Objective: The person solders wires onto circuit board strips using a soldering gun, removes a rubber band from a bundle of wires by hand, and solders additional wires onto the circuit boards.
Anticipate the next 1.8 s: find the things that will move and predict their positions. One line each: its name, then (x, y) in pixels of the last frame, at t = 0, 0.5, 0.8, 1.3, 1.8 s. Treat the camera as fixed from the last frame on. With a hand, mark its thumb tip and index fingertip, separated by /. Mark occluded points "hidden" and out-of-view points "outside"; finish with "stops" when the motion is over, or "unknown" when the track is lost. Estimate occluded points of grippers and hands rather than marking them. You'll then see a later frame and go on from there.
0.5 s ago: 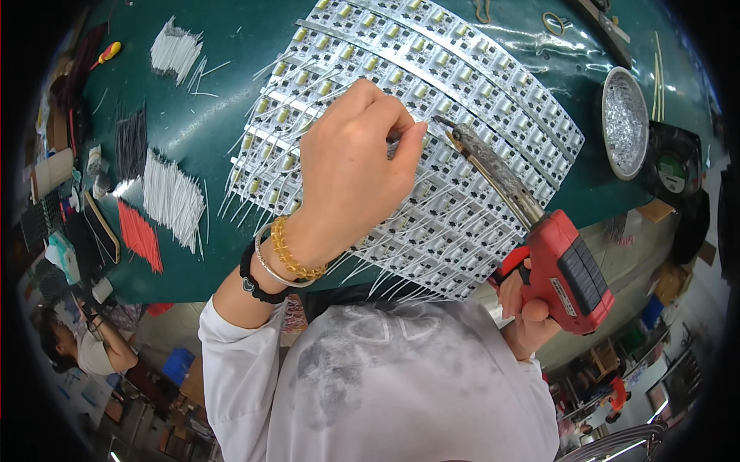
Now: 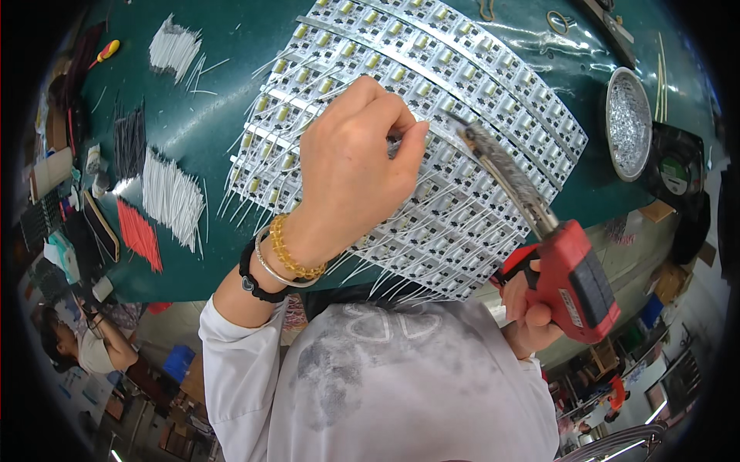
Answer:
red soldering gun: (564, 266) (571, 266) (578, 272) (579, 266) (567, 267)
left hand: (418, 130)/(403, 137) (391, 123)/(386, 123) (410, 126)/(407, 112) (399, 133)/(398, 124) (422, 129)/(414, 130)
right hand: (542, 296)/(533, 257) (547, 323)/(538, 249) (552, 325)/(543, 251) (556, 319)/(548, 245) (547, 326)/(535, 253)

